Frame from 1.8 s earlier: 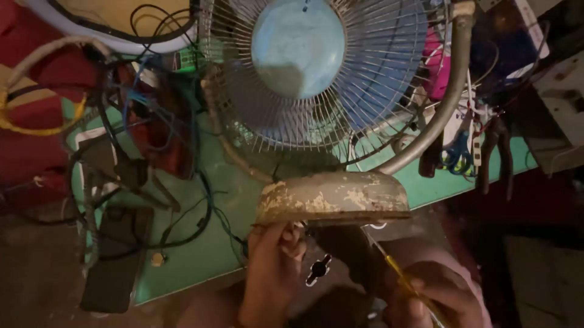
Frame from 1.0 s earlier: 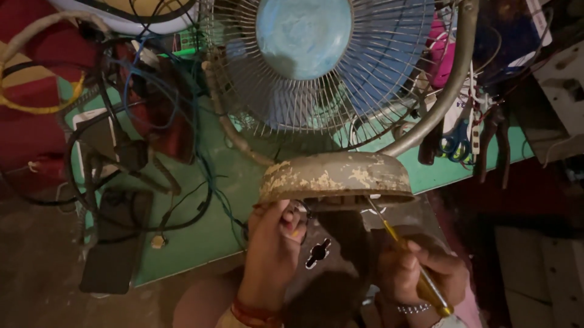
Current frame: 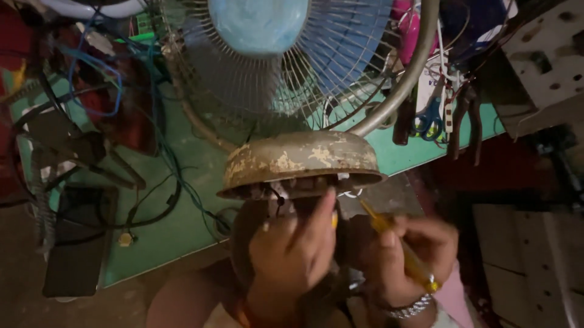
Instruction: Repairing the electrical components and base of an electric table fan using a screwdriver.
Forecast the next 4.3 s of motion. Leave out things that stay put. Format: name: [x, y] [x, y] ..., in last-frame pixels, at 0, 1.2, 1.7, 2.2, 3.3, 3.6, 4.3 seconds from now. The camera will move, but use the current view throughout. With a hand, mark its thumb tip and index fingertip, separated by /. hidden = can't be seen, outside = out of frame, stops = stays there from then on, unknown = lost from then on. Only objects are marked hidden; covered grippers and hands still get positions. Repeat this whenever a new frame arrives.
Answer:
yellow-handled screwdriver: [398, 246] [425, 265] [333, 252] [328, 242] [392, 215] [395, 214] [389, 214]
left hand: [326, 218]/[328, 200] [330, 196]/[331, 160] [310, 192]/[309, 164] [330, 186]/[311, 177] [331, 179]/[317, 177] [333, 179]/[319, 178] [334, 180]/[320, 174]
right hand: [388, 231]/[406, 219] [432, 239]/[417, 235] [332, 227]/[341, 175] [325, 223]/[339, 189] [398, 219]/[400, 215] [403, 217]/[400, 208] [392, 217]/[396, 206]

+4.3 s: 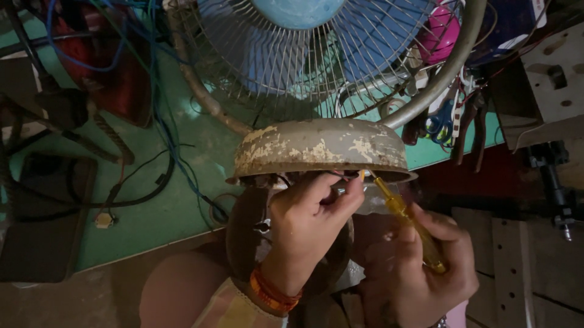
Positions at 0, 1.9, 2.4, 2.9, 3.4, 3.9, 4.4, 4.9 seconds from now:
yellow-handled screwdriver: [409, 221] hidden [496, 195] [440, 204] [378, 214] [376, 210] [377, 210] [366, 208]
left hand: [357, 182]/[343, 174] [349, 169]/[331, 164] [350, 176]/[339, 171] [351, 183]/[338, 177] [346, 180]/[335, 177] stops

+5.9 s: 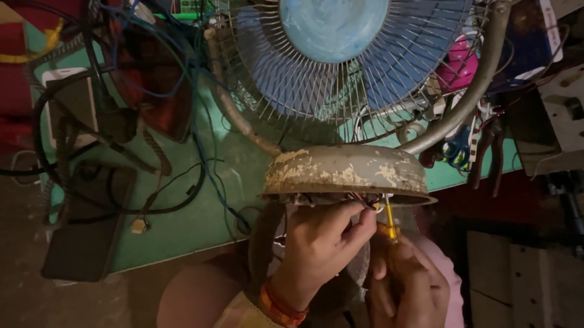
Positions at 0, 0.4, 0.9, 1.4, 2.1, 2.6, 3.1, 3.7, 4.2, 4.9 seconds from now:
yellow-handled screwdriver: [393, 237] [389, 236] [386, 235] [389, 233] [389, 235] [385, 233] [379, 229] [378, 229] [382, 234] [386, 235]
right hand: [398, 252]/[380, 228] [404, 248]/[378, 228] [395, 247]/[377, 227] [389, 244]/[380, 226] [406, 224]/[382, 222] [397, 224]/[374, 220] [381, 224]/[365, 223] [382, 228]/[374, 214] [398, 229]/[371, 222] [403, 226]/[374, 220]

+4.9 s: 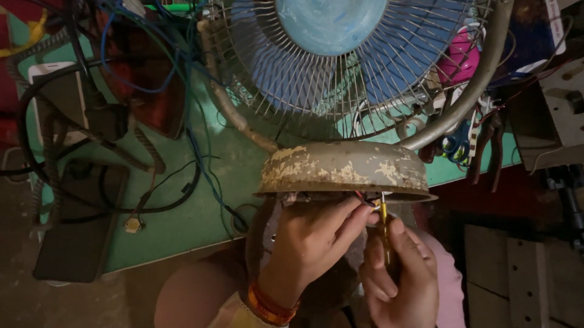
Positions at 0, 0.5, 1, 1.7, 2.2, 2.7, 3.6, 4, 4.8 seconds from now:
yellow-handled screwdriver: [386, 234] [387, 234] [384, 225] [385, 224] [395, 229] [401, 230] [390, 227] [393, 231] [379, 224]
left hand: [364, 215]/[359, 199] [360, 214]/[356, 197] [361, 208]/[356, 194] [353, 204]/[353, 189] [362, 210]/[356, 193] [372, 208]/[365, 194] [367, 211]/[361, 199] [359, 211]/[358, 199] [353, 212]/[357, 195]
right hand: [403, 224]/[374, 218] [401, 222]/[377, 219] [388, 218]/[367, 217] [374, 220]/[373, 202] [387, 244]/[391, 217] [405, 242]/[400, 218] [391, 234]/[380, 221] [405, 217]/[388, 219] [377, 218]/[362, 210]

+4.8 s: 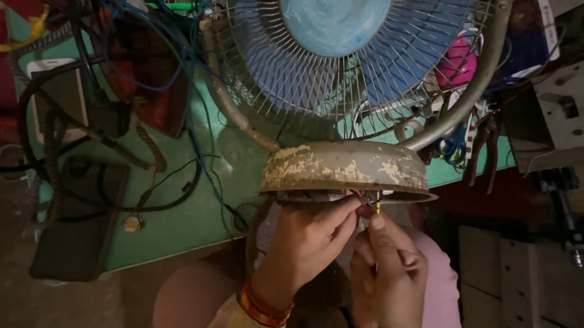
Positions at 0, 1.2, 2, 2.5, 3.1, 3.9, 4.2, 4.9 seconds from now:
yellow-handled screwdriver: [378, 227] [385, 231] [385, 229] [386, 231] [382, 226] [388, 228] [394, 233] [387, 223]
right hand: [376, 221]/[361, 213] [379, 236]/[378, 213] [394, 224]/[365, 210] [395, 226]/[366, 210] [374, 224]/[366, 205] [393, 225]/[372, 207] [403, 223]/[373, 213] [383, 221]/[369, 205]

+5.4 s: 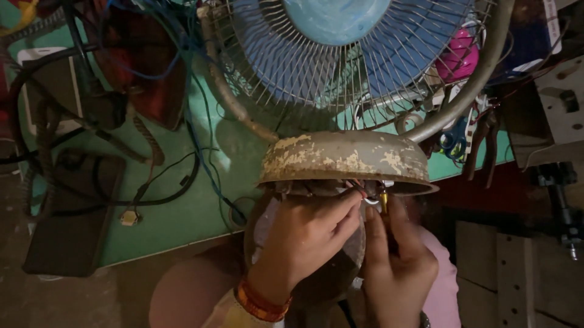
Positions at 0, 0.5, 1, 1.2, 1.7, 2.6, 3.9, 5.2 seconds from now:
yellow-handled screwdriver: [386, 217] [387, 224] [438, 245] [434, 250] [344, 243] [318, 217] [314, 217] [302, 219]
left hand: [356, 211]/[358, 192] [353, 211]/[356, 193] [352, 220]/[353, 187] [321, 214]/[318, 190] [291, 204]/[294, 177] [289, 197]/[298, 184] [286, 197]/[297, 190] [275, 214]/[284, 193]
right hand: [373, 220]/[389, 198] [373, 225]/[393, 203] [429, 251]/[431, 229] [429, 253]/[429, 234] [345, 253]/[346, 233] [319, 229]/[319, 208] [310, 230]/[318, 205] [299, 226]/[287, 209]

